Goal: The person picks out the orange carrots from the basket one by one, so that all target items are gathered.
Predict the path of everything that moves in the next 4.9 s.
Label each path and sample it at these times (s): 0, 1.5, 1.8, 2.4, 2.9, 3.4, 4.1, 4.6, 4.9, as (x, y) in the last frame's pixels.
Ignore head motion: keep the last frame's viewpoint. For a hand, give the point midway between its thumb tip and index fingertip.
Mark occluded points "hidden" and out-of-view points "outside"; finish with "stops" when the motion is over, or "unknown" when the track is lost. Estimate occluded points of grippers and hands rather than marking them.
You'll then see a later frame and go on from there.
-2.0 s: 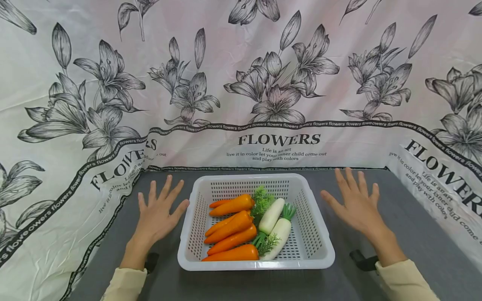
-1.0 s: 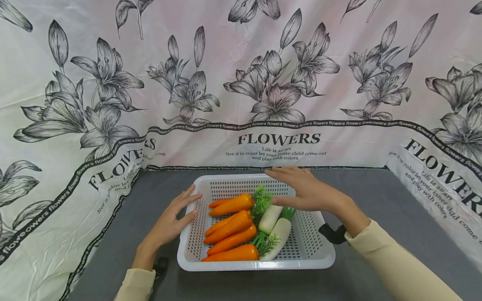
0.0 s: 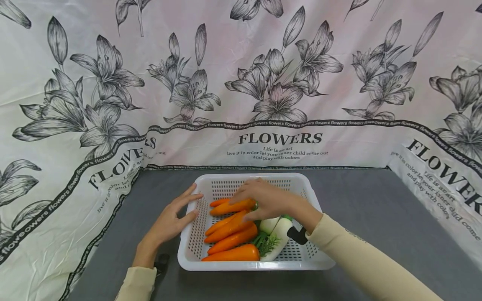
orange carrot with green leaves: (230, 228) (230, 231) (229, 231) (242, 205) (288, 174) (320, 176) (332, 189) stops
right hand: (238, 212) (237, 227) (236, 228) (254, 206) (296, 177) (325, 178) (335, 190) (333, 193) (333, 193)

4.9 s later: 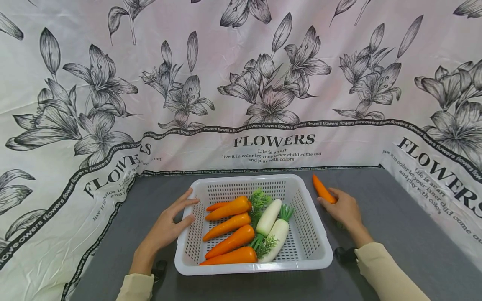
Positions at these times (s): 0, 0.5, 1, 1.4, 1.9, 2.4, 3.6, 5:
right hand: (327, 193) (327, 195) (327, 194) (327, 191) (324, 173) (295, 166) (239, 200) (232, 207)

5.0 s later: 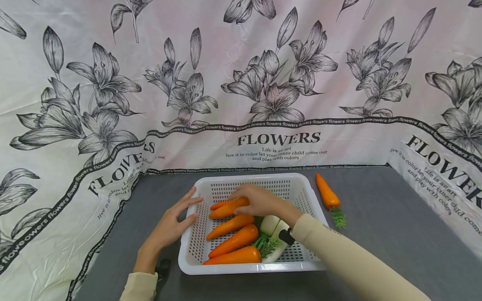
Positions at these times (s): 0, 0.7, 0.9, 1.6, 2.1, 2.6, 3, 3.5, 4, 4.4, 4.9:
light orange carrot with green leaves: (230, 207) (236, 209) (237, 208) (248, 194) (278, 175) (306, 175) (329, 177) (344, 183) (344, 187) stops
right hand: (236, 206) (241, 209) (242, 209) (253, 196) (283, 178) (310, 176) (333, 177) (348, 184) (348, 187) stops

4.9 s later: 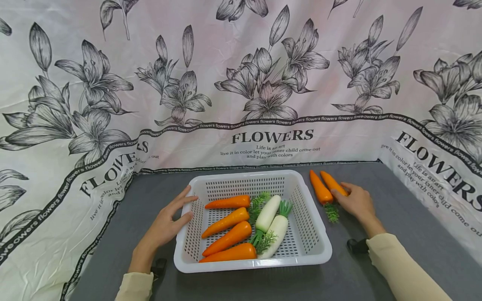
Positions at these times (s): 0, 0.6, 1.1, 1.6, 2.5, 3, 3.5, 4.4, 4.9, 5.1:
right hand: (340, 185) (339, 186) (339, 179) (325, 165) (273, 165) (251, 184) (245, 194) (243, 199) (243, 203) (243, 204)

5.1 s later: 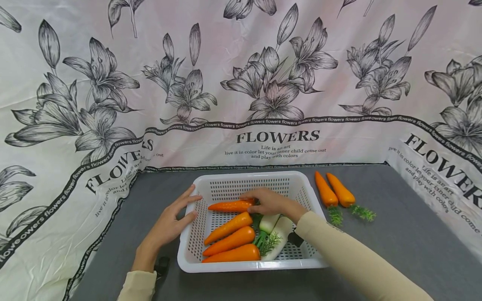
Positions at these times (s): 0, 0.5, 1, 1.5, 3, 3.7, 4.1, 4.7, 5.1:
dark orange carrot with green leaves: (233, 207) (232, 203) (232, 196) (234, 189) (278, 168) (314, 170) (337, 169) (356, 180) (357, 187)
right hand: (247, 204) (246, 201) (245, 196) (249, 188) (292, 171) (326, 174) (347, 174) (364, 184) (364, 190)

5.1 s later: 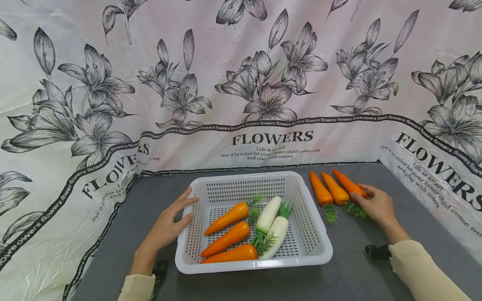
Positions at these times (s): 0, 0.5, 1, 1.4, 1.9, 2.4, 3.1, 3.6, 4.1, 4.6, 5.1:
right hand: (357, 188) (357, 191) (358, 191) (360, 190) (358, 181) (339, 169) (298, 163) (272, 176) (255, 195) (247, 216) (241, 237)

